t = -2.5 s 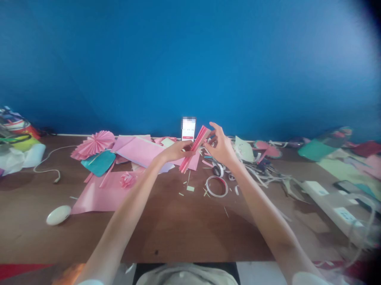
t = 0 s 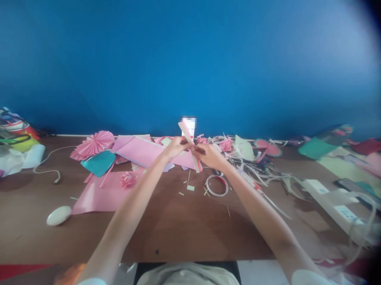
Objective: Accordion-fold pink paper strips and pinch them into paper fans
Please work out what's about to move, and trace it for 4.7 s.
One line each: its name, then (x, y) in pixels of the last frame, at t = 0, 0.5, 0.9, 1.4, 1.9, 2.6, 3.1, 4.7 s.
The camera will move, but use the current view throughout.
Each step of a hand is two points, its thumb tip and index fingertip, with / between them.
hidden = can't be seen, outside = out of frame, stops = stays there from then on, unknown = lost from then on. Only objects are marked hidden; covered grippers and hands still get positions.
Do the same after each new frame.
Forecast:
accordion-folded pink paper strip: (191, 146) (185, 138) (184, 143) (188, 156) (191, 161) (195, 164) (200, 168) (200, 168)
flat pink paper sheet with taped edges: (142, 151) (142, 151) (142, 151) (145, 154) (149, 159) (172, 160) (185, 155) (208, 137)
small pink paper rose: (127, 180) (127, 180) (127, 180) (127, 180) (135, 179) (146, 179) (156, 179) (184, 174)
left hand: (195, 144)/(195, 143) (190, 140)/(190, 140) (180, 133)/(180, 137) (162, 151)/(165, 147) (164, 146)/(162, 147) (178, 136)/(175, 142) (163, 132)/(161, 130) (192, 168)/(197, 164)
right hand: (194, 151)/(196, 155) (192, 154)/(193, 158) (193, 158)/(194, 163) (198, 164)/(201, 164) (195, 160)/(195, 154) (188, 160)/(185, 154) (197, 152)/(195, 151) (221, 130)/(219, 131)

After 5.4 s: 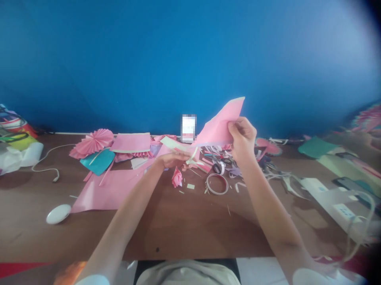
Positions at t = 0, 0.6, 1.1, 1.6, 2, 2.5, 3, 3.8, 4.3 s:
flat pink paper sheet with taped edges: (219, 127) (225, 131) (207, 159) (196, 156) (199, 152) (193, 159) (194, 140) (195, 147) (205, 141)
small pink paper rose: (177, 178) (165, 179) stops
left hand: (188, 160)/(192, 163) (171, 154)/(168, 157) (174, 126)/(179, 128) (191, 139)/(195, 140) (192, 142)/(190, 146) (191, 144)/(190, 147) (185, 139)/(185, 141) (181, 142)/(182, 144) (189, 147)/(191, 143)
right hand: (230, 123)/(228, 122) (233, 122)/(232, 122) (212, 143)/(213, 146) (215, 132)/(215, 136) (215, 134)/(216, 135) (213, 135)/(210, 135) (208, 141)/(205, 141) (212, 143)/(210, 141) (224, 134)/(220, 132)

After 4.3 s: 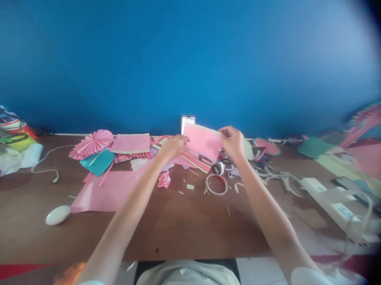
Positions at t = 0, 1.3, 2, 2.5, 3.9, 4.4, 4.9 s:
accordion-folded pink paper strip: (195, 161) (180, 141) (180, 140) (183, 134) (195, 145) (196, 146) (199, 145)
flat pink paper sheet with taped edges: (204, 142) (211, 139) (213, 139) (217, 133) (197, 161) stops
left hand: (188, 148)/(190, 144) (186, 140)/(183, 136) (185, 142)/(184, 136) (183, 138)/(181, 139) (191, 136)/(190, 143) (195, 140)/(194, 141) (201, 145)/(201, 142)
right hand: (223, 135)/(218, 132) (228, 139)/(226, 136) (229, 139)/(228, 139) (233, 132)/(232, 130) (199, 142)/(202, 143) (200, 142)/(201, 142) (198, 142)/(204, 144)

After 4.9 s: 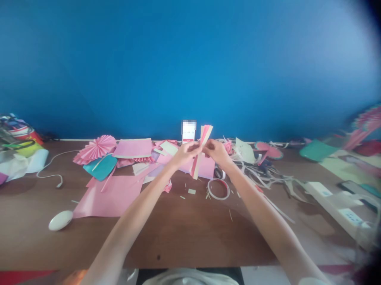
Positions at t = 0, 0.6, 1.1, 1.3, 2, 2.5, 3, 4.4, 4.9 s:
accordion-folded pink paper strip: (201, 150) (204, 143) (203, 140) (200, 141) (198, 142) (196, 144) (195, 144) (202, 145) (197, 146)
left hand: (202, 149)/(203, 146) (204, 149)/(205, 143) (202, 149)/(204, 142) (203, 151)/(205, 141) (201, 148)/(204, 140) (195, 146)/(200, 144) (193, 148)/(194, 138) (203, 145)/(203, 147) (199, 145)/(197, 145)
right hand: (199, 147)/(205, 149) (205, 142)/(221, 128) (203, 143)/(205, 133) (200, 147)/(201, 134) (205, 144)/(202, 137) (199, 148)/(198, 141) (202, 146)/(200, 145) (201, 150)/(202, 137) (199, 147)/(199, 144)

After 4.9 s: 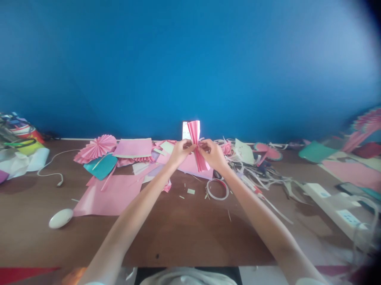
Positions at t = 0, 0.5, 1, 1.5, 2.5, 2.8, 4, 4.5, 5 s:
accordion-folded pink paper strip: (196, 146) (197, 145) (195, 147) (191, 148) (193, 149) (199, 139) (198, 150) (198, 150) (200, 154)
left hand: (198, 145)/(196, 146) (190, 142)/(186, 142) (190, 141)/(192, 147) (187, 136)/(181, 146) (188, 141)/(185, 141) (196, 140)/(197, 144) (191, 143)/(190, 145) (194, 142)/(196, 141) (193, 139)/(199, 140)
right hand: (199, 148)/(199, 145) (204, 144)/(203, 145) (196, 150)/(198, 149) (199, 149)/(200, 147) (202, 150)/(204, 148) (199, 151)/(196, 151) (206, 142)/(207, 147) (208, 139)/(204, 145) unknown

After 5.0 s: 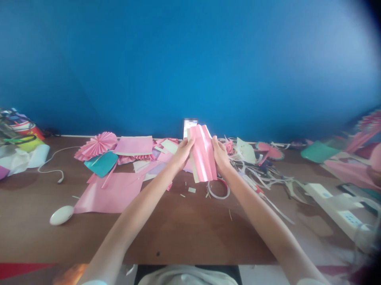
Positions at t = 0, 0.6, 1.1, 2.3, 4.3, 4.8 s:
accordion-folded pink paper strip: (202, 153) (203, 149) (202, 148) (201, 152) (206, 146) (203, 144)

